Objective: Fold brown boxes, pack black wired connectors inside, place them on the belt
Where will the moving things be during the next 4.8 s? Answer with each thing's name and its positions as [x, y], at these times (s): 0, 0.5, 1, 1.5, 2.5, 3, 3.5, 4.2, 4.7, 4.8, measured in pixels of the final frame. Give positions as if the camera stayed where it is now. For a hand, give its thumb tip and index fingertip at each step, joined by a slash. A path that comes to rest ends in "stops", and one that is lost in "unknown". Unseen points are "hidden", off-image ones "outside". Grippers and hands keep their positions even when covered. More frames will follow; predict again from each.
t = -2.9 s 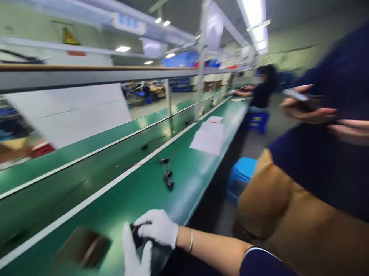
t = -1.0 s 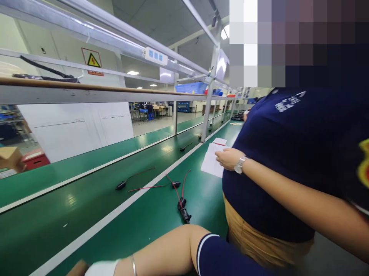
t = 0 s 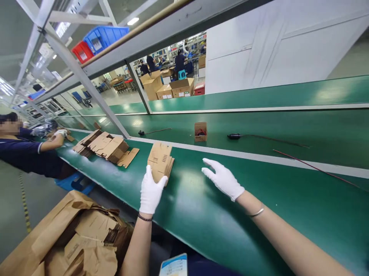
small brown cardboard box: [160, 162] [215, 198] [227, 200] [223, 207] [221, 192] [203, 170] [221, 184] [204, 165] stops
black connector with red wire: hidden hidden hidden hidden hidden hidden hidden [263, 142] [238, 150] [232, 158]
left hand: [167, 177]/[151, 165] [200, 183]/[208, 174] [215, 188]/[204, 183] [211, 181]/[204, 180] [214, 179]/[218, 181] [200, 173]/[198, 164] [208, 191]/[204, 173] [205, 184]/[188, 166] [241, 166]/[230, 153] [240, 161]/[233, 152]
right hand: [203, 166]/[201, 156] [219, 179]/[217, 160] [236, 180]/[229, 173] [232, 186]/[217, 176] [226, 182]/[218, 180] [233, 177]/[222, 171] [221, 188]/[210, 180] [255, 137]/[258, 136] [232, 152]/[235, 143] [231, 164]/[232, 151]

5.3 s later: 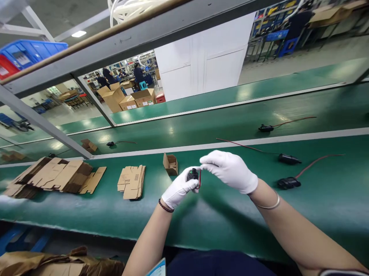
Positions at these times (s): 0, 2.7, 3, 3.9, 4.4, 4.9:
small brown cardboard box: [171, 164] [171, 164] [171, 164] [175, 165] [167, 161] [139, 137]
black connector with red wire: [193, 176] [201, 178] [200, 163] [173, 170] [169, 164] [141, 142]
left hand: [200, 178]/[200, 170] [194, 179]/[166, 168] [185, 174]/[157, 167] [181, 177]/[176, 166] [168, 170]/[166, 159] [140, 140]/[137, 139]
right hand: [200, 164]/[198, 165] [195, 175]/[197, 172] [203, 162]/[204, 160] [180, 172]/[178, 172] [186, 161]/[181, 160] [212, 177]/[210, 175]

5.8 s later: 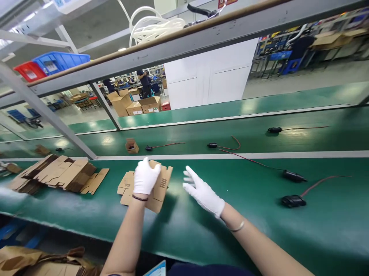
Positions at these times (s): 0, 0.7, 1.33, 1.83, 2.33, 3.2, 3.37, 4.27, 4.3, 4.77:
small brown cardboard box: [157, 185] [197, 201] [193, 187] [186, 184] [192, 179] [186, 187] stops
black connector with red wire: [213, 145] [213, 145] [213, 145] [213, 145] [213, 145] [213, 145] [208, 149] [183, 175] [184, 177] [196, 195]
small brown cardboard box: [140, 196] [157, 189] stops
left hand: [157, 163]/[149, 159] [182, 178]/[182, 183] [189, 176]/[188, 176] [189, 184]/[188, 179] [187, 189]/[179, 174] [158, 180]/[151, 173] [156, 171]/[155, 167] [192, 180]/[187, 165] [194, 181]/[189, 167] [208, 200]/[200, 179]
right hand: [186, 182]/[186, 167] [202, 169]/[195, 171] [195, 176]/[192, 178] [193, 179]/[188, 178] [188, 188]/[184, 187] [159, 148]/[162, 147] unknown

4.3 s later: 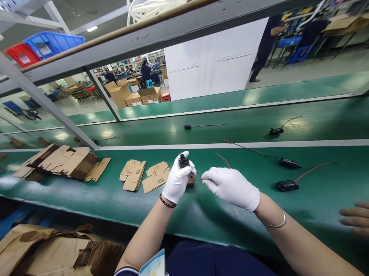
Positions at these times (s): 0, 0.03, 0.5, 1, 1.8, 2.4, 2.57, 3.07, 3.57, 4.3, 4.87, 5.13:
small brown cardboard box: [191, 180] [191, 180] [191, 180] [191, 180] [191, 180] [186, 178] [185, 177] [181, 175] [180, 170] [157, 127] [146, 127] [146, 127]
black connector with red wire: [183, 161] [184, 164] [199, 180] [181, 170] [188, 176] [174, 168] [172, 168] [179, 172] [176, 177] [159, 148] [150, 132] hidden
small brown cardboard box: [156, 176] [156, 176] [156, 176] [156, 176] [156, 176] [156, 176] [156, 176] [156, 176] [156, 176] [160, 174] [173, 164] [178, 174]
left hand: [192, 165]/[188, 152] [194, 166]/[189, 154] [206, 184]/[199, 165] unknown
right hand: [207, 176]/[205, 179] [207, 176]/[205, 179] [197, 162]/[192, 162] [192, 178]/[193, 179] [190, 170]/[189, 172] [180, 172]/[181, 170] [182, 171]/[180, 168] [186, 173]/[185, 175] [184, 177]/[183, 179] [161, 136]/[161, 137] [172, 151]/[172, 143] [180, 154]/[173, 153]

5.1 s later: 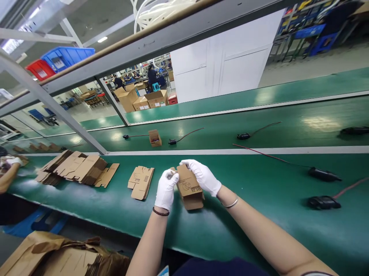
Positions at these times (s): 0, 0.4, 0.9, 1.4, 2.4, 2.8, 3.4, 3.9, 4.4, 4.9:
small brown cardboard box: [189, 188] [189, 194] [190, 185] [189, 183] [194, 177] [180, 172] stops
black connector with red wire: [355, 131] [355, 131] [355, 131] [355, 131] [355, 131] [250, 132] [212, 143] [194, 171] [204, 197] [183, 184]
left hand: [177, 172]/[175, 173] [168, 172]/[171, 174] [184, 172]/[184, 171] [190, 182]/[188, 177] [190, 187]/[177, 167] [170, 182]/[150, 169] [208, 170]/[201, 159] [187, 169]/[194, 169] [216, 204]/[209, 177] [192, 177]/[186, 171]
right hand: [189, 162]/[182, 161] [192, 174]/[184, 168] [194, 172]/[191, 171] [196, 177]/[191, 176] [191, 190]/[189, 189] [239, 128]/[241, 129] [213, 151]/[211, 146] [213, 194]/[208, 195] [207, 174]/[203, 175] [202, 193]/[202, 193]

